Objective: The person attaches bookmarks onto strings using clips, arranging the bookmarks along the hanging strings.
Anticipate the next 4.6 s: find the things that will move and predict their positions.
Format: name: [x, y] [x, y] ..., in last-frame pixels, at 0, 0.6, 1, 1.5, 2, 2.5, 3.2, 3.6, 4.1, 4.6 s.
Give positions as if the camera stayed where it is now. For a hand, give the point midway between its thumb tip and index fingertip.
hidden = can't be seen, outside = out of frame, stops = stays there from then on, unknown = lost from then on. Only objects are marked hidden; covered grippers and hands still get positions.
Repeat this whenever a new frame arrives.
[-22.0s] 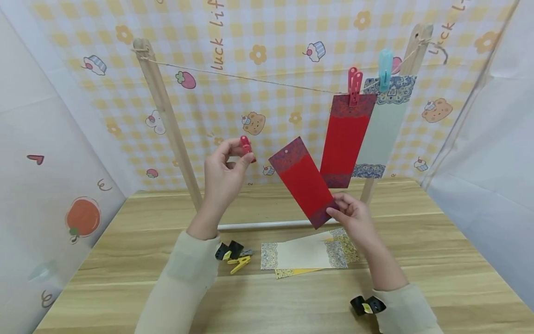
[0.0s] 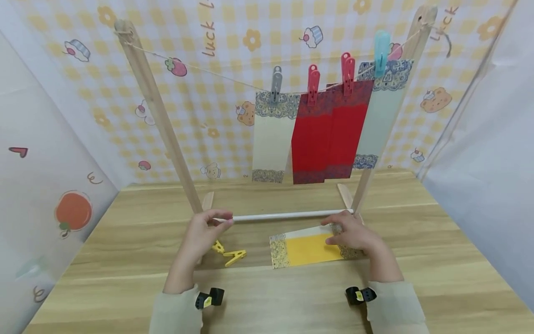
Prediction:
yellow bookmark with patterned ends: [313, 249] [313, 249] [315, 251] [314, 253] [316, 251] [317, 249] [309, 244] [299, 237] [286, 231] [275, 224]
yellow clip: [234, 256] [234, 256] [235, 256] [234, 256] [233, 253] [234, 249] [236, 235] [235, 229] [235, 230] [232, 223]
left hand: [229, 219] [229, 244] [231, 259] [228, 265] [227, 262] [226, 256] [228, 239] [228, 234] [231, 232] [225, 226]
right hand: [320, 236] [329, 248] [332, 250] [332, 251] [336, 253] [337, 246] [324, 241] [319, 236] [310, 232] [299, 228]

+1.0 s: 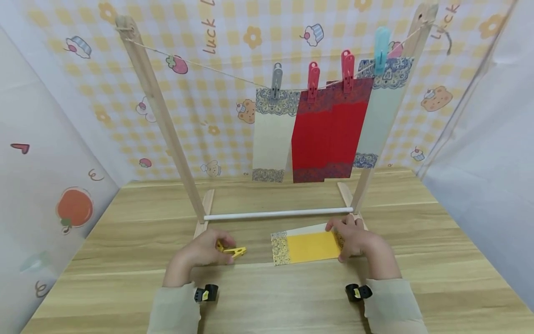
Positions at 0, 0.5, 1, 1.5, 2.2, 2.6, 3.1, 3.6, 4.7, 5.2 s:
yellow bookmark with patterned ends: [314, 247] [313, 248] [314, 246] [316, 243] [308, 238] [298, 230] [286, 224] [275, 218] [253, 184] [249, 164]
yellow clip: [234, 252] [234, 253] [233, 250] [234, 246] [236, 232] [235, 226] [235, 227] [232, 220] [202, 177] [193, 157]
left hand: [231, 256] [228, 261] [227, 259] [226, 253] [228, 236] [228, 231] [231, 229] [225, 223] [194, 177] [187, 157]
right hand: [331, 248] [331, 249] [336, 250] [336, 244] [323, 238] [318, 234] [309, 229] [298, 226] [275, 205] [267, 188]

